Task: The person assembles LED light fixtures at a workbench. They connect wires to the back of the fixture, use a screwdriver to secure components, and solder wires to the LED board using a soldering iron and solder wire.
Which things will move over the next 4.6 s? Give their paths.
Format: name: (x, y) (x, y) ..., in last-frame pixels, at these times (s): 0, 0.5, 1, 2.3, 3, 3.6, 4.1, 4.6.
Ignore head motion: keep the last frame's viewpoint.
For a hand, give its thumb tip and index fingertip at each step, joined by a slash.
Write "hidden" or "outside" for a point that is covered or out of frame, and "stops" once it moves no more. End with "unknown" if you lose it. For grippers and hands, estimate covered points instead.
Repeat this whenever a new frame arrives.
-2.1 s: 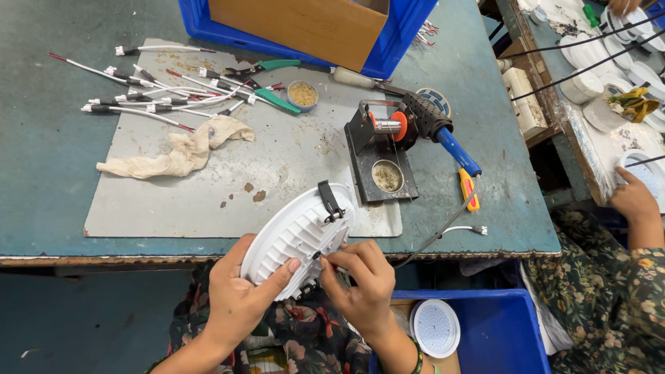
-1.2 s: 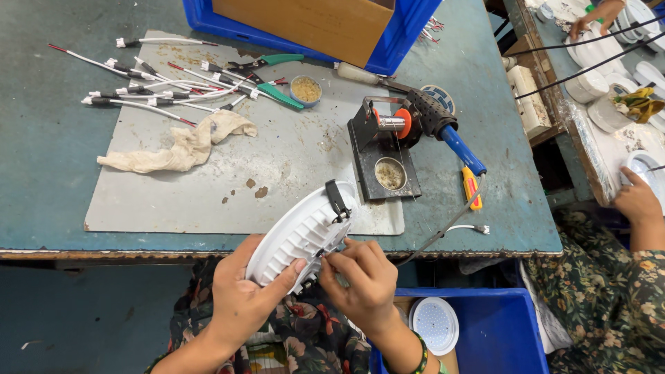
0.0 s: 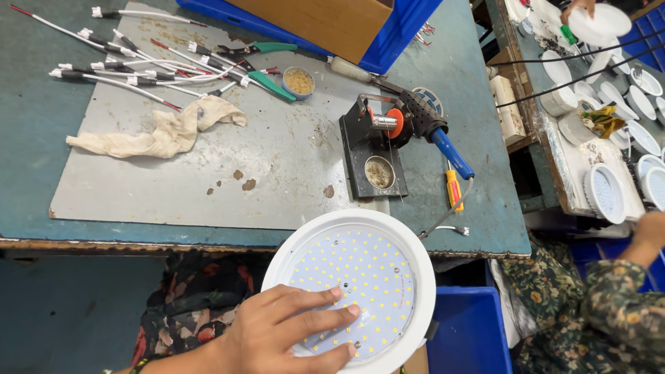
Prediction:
left hand: (338, 351)/(344, 349) (337, 338)/(343, 336) (335, 336)/(342, 330) (341, 332)/(348, 326) (336, 332)/(340, 326) (335, 333)/(341, 326) stops
right hand: (631, 189)/(634, 171) (426, 279)/(414, 266) (367, 301)/(350, 288) (376, 299)/(357, 285) (359, 295)/(340, 281) stops

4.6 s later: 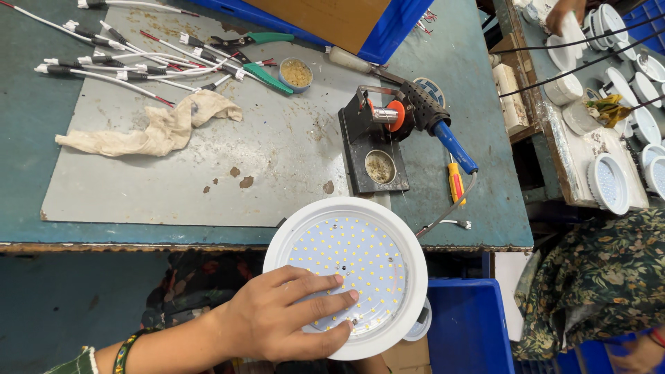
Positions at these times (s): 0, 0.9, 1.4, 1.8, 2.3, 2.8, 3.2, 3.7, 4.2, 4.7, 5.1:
round white LED light fixture: (345, 277) (341, 278) (271, 193) (261, 169) stops
white lead wire with connector: hidden hidden (332, 298) (336, 297) (338, 301) (341, 304) (340, 303) (313, 288) (301, 292) (275, 272) (253, 255)
left hand: (336, 334)/(341, 324) (330, 332)/(335, 325) (274, 236)/(291, 221) (309, 267)/(310, 243) (322, 283)/(317, 268) (297, 234)/(290, 228) (329, 275)/(324, 258) (305, 293)/(300, 285) (290, 292)/(287, 285) (289, 294)/(286, 288) (195, 235)/(197, 227)
right hand: (354, 286)/(334, 271) (348, 288)/(330, 271) (343, 271)/(339, 266) (334, 271)/(332, 266) (328, 280)/(325, 279) (340, 276)/(336, 274) (338, 278)/(333, 275) (316, 292)/(311, 288) (310, 297)/(308, 292) (297, 293)/(294, 290) (286, 283)/(276, 272)

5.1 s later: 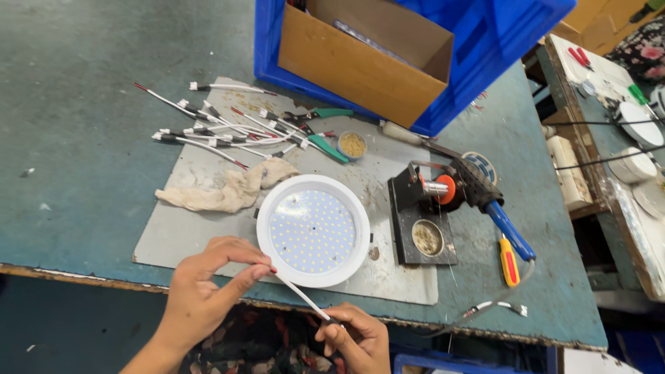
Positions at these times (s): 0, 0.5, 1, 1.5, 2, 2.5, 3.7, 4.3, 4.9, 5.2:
round white LED light fixture: (313, 231) (313, 231) (313, 231) (308, 232) (309, 254) (307, 253) (310, 249) (310, 248) (310, 245) (323, 268)
white lead wire with connector: (303, 297) (216, 157) (224, 167) stops
yellow and red screwdriver: (507, 255) (507, 255) (507, 255) (577, 255) (372, 258) (335, 247) (364, 249) (299, 236) (416, 305) (483, 335)
left hand: (261, 274)/(263, 267) (179, 176)/(169, 170) (238, 216)/(223, 194) (275, 210)/(273, 188) (288, 222)/(294, 208) (289, 221)/(293, 207) (288, 221)/(292, 207) (290, 220)/(291, 206) (295, 225)/(297, 204) (322, 301)/(338, 297)
right hand: (330, 327)/(321, 316) (349, 305)/(342, 295) (542, 279)/(543, 274) (566, 268)/(576, 270) (411, 286)/(426, 270) (377, 276)/(388, 256) (514, 275)/(468, 294) (372, 252)/(367, 273) (582, 357)/(520, 358) outside

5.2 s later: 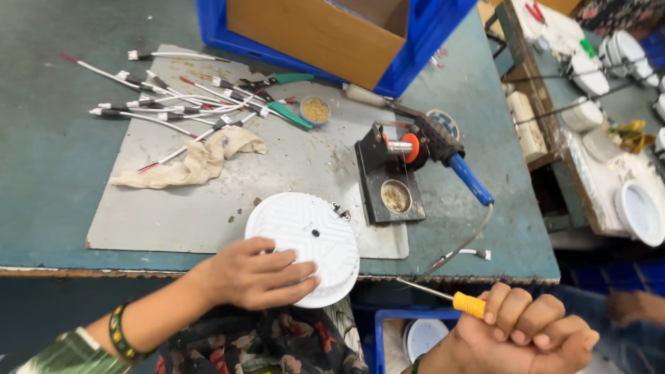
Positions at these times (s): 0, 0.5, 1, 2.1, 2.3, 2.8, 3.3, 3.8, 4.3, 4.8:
round white LED light fixture: (303, 247) (300, 254) (298, 254) (297, 258) (295, 261) (294, 252) (286, 201) (295, 225) (299, 236) (295, 236)
yellow and red screwdriver: (464, 302) (358, 255) (327, 240) (290, 216) (283, 211) (369, 222) (451, 292) (387, 301) (329, 279) (323, 304)
left hand: (304, 279)/(320, 274) (288, 291)/(303, 287) (292, 287)/(301, 284) (281, 291)/(303, 285) (283, 293)/(304, 285) (277, 289)/(298, 278) (240, 182)/(253, 174) (253, 210)/(261, 200) (258, 227)/(260, 224) (252, 225)/(254, 221)
right hand: (598, 340)/(533, 342) (429, 256)/(409, 276) (373, 231)/(364, 254) (272, 239)/(298, 253) (253, 211)/(277, 231) (476, 191)/(431, 223) (612, 365)/(537, 337) (466, 301)/(438, 307) (297, 273)/(304, 237) (293, 307)/(294, 272)

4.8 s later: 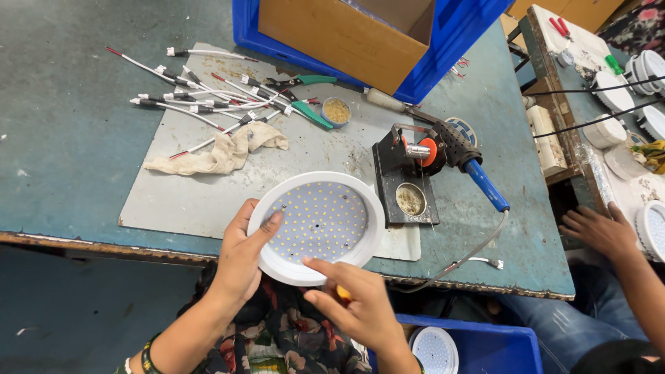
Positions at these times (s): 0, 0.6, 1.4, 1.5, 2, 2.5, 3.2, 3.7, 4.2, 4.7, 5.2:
round white LED light fixture: (316, 228) (153, 154) (278, 208) (292, 198) (306, 191) (306, 191) (306, 191) (306, 191) (306, 191) (306, 191) (287, 225)
white lead wire with connector: (213, 139) (213, 139) (213, 139) (213, 139) (212, 138) (312, 276) (344, 287) (343, 288) (341, 305) (369, 278) (377, 277)
yellow and red screwdriver: (343, 292) (350, 197) (333, 196) (345, 214) (369, 189) stops
left hand: (276, 215)/(277, 212) (122, 181)/(133, 159) (244, 193)/(241, 173) (247, 189)/(242, 168) (187, 149)/(180, 147) (270, 256)/(269, 248) (339, 272)/(339, 269) (330, 271)/(327, 274) (302, 269)/(294, 277) (305, 260)/(306, 219) (270, 264)/(286, 248)
right hand: (314, 295)/(315, 261) (343, 228)/(335, 223) (328, 241)/(340, 209) (341, 247)/(351, 220) (348, 261)/(353, 242) (411, 274)/(406, 257) (343, 300)/(328, 297) (340, 297)/(330, 289) (345, 308)/(331, 309) (372, 278)/(361, 269) (387, 267)/(375, 262)

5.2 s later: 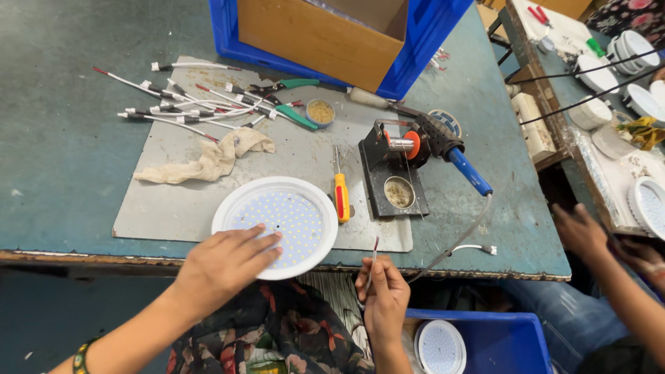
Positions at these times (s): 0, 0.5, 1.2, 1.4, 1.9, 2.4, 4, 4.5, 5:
round white LED light fixture: (275, 226) (284, 233) (303, 241) (309, 249) (316, 256) (316, 255) (336, 285) stops
white lead wire with connector: (370, 274) (328, 277) hidden hidden hidden (346, 309) hidden hidden hidden
left hand: (260, 265)/(273, 248) (267, 251)/(263, 232) (292, 278)/(282, 253) (301, 283)/(291, 262) (308, 292)/(300, 273) (308, 291)/(299, 273) (312, 318)/(315, 312) stops
right hand: (379, 264)/(367, 260) (332, 278)/(325, 282) (329, 274)/(330, 281) (329, 274)/(331, 281) (333, 276)/(332, 284) (337, 272)/(334, 284) (623, 156)/(570, 148) (612, 180)/(616, 159) (603, 185)/(598, 182)

